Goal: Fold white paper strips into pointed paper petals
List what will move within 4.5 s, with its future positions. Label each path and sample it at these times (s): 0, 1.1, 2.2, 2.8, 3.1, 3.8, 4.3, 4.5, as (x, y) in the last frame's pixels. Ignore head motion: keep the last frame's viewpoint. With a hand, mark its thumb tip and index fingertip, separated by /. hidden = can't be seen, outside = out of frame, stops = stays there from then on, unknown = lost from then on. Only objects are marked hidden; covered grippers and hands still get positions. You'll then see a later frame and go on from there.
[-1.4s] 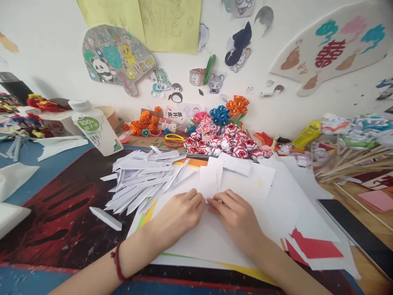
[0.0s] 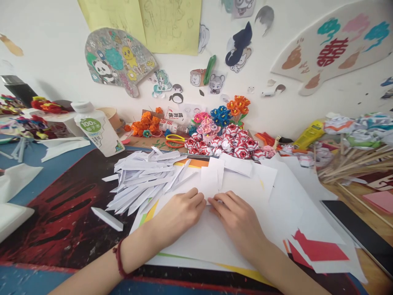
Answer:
left hand: (200, 209)/(198, 212) (198, 211)/(197, 215) (201, 205)/(197, 207) (205, 208)/(201, 213) (197, 209)/(195, 213) (200, 212)/(195, 217) (209, 215)/(201, 221) (206, 214)/(198, 220)
right hand: (216, 205)/(210, 202) (217, 205)/(213, 209) (216, 205)/(211, 203) (216, 206)/(214, 212) (221, 205)/(217, 213) (222, 207)/(216, 213) (217, 210)/(218, 219) (216, 212)/(220, 221)

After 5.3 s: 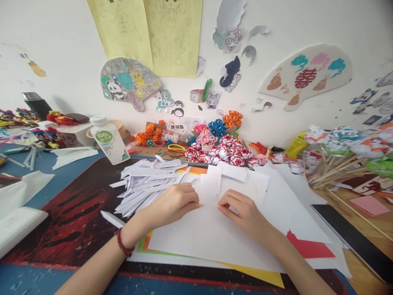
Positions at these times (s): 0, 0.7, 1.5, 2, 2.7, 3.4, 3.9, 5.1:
white paper strip: (209, 199) (208, 201) (210, 200) (216, 196) (213, 199) (211, 196) (213, 194) (205, 180)
left hand: (201, 204)/(196, 208) (195, 194)/(191, 199) (201, 201)/(199, 201) (205, 204)/(206, 196) (201, 202)/(199, 201) (202, 206)/(210, 197) (200, 197)/(202, 198) (191, 197)/(204, 184)
right hand: (221, 206)/(222, 212) (223, 201)/(226, 211) (223, 198)/(217, 190) (221, 194)/(225, 203) (219, 202)/(221, 206) (223, 200)/(211, 197) (224, 195)/(223, 182) (207, 181)/(202, 187)

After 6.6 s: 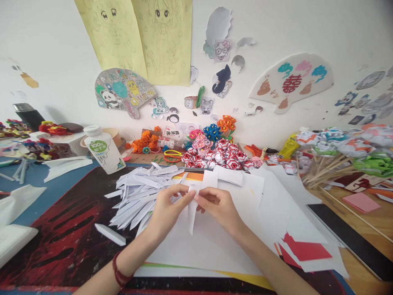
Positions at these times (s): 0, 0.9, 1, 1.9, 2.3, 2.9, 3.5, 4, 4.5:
white paper strip: (193, 208) (196, 210) (196, 210) (193, 210) (191, 208) (190, 210) (191, 222) (195, 218) (198, 214)
left hand: (194, 190)/(194, 197) (196, 193)/(196, 200) (196, 193)/(195, 198) (196, 193)/(194, 200) (192, 191)/(191, 197) (192, 191)/(189, 200) (192, 194)/(189, 206) (196, 194)/(192, 209) (198, 197)/(197, 212)
right hand: (196, 198)/(196, 198) (201, 195)/(201, 195) (202, 196)/(200, 195) (199, 197)/(198, 198) (201, 195)/(198, 196) (199, 198)/(197, 199) (197, 198)/(196, 204) (200, 194)/(200, 201) (204, 191)/(204, 198)

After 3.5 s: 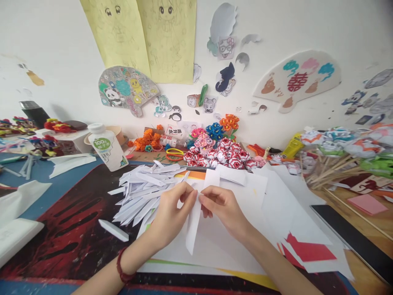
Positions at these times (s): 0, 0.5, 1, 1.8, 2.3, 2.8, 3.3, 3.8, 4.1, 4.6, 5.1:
white paper strip: (194, 220) (198, 216) (201, 212) (203, 207) (210, 196) (210, 194) (202, 208) (215, 186) (215, 185) (205, 211) (196, 195)
left hand: (195, 192)/(192, 204) (199, 192)/(194, 206) (201, 195)/(200, 210) (205, 197)/(201, 212) (208, 200)/(200, 216) (206, 204)/(201, 221) (202, 197)/(204, 212) (199, 202)/(198, 215) (203, 195)/(201, 205) (198, 191)/(192, 208) (182, 178)/(182, 196)
right hand: (200, 196)/(199, 202) (203, 192)/(203, 199) (207, 189)/(207, 196) (211, 186)/(211, 192) (220, 178)/(219, 183) (215, 180)/(214, 186) (203, 192)/(208, 202) (222, 176)/(222, 180) (219, 177)/(221, 183) (201, 197)/(199, 203) (205, 198)/(206, 203)

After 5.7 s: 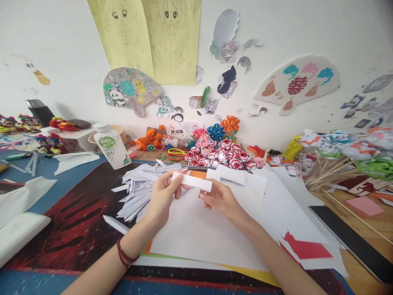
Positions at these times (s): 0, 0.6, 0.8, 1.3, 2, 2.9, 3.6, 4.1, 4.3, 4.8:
white paper strip: (192, 182) (207, 185) (206, 187) (200, 200) (198, 211) (204, 206) (206, 209) stops
left hand: (183, 174)/(185, 175) (204, 193)/(205, 193) (201, 190)/(204, 199) (194, 192)/(190, 200) (190, 196)/(193, 195) (199, 186)/(197, 192) (201, 189)/(199, 192) (199, 189)/(197, 195) (198, 188)/(196, 195) (196, 187)/(196, 198)
right hand: (202, 195)/(199, 188) (209, 186)/(201, 182) (209, 183)/(200, 183) (199, 195)/(200, 203) (194, 199)/(196, 207) (199, 195)/(199, 204) (200, 197)/(199, 206) (199, 199)/(206, 211) (198, 200)/(207, 212) (200, 196)/(205, 209)

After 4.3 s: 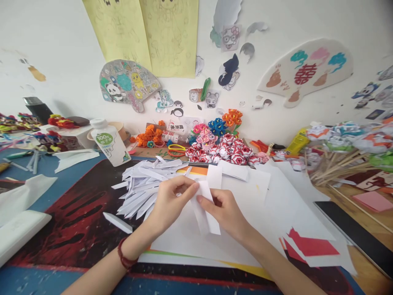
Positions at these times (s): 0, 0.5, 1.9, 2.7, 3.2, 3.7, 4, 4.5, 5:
white paper strip: (206, 209) (207, 207) (207, 209) (211, 208) (209, 207) (206, 194) (203, 172) (204, 176) (203, 176)
left hand: (199, 185)/(197, 192) (197, 184)/(197, 195) (197, 187)/(194, 196) (200, 190)/(194, 201) (197, 184)/(190, 198) (195, 183)/(192, 188) (191, 175)/(185, 180) (204, 192)/(203, 199) (201, 191)/(193, 202)
right hand: (198, 197)/(208, 209) (201, 193)/(206, 206) (201, 195)/(217, 207) (206, 190)/(209, 201) (203, 196)/(217, 206) (204, 191)/(205, 187) (208, 182)/(208, 175) (205, 188)/(207, 197) (202, 194)/(205, 199)

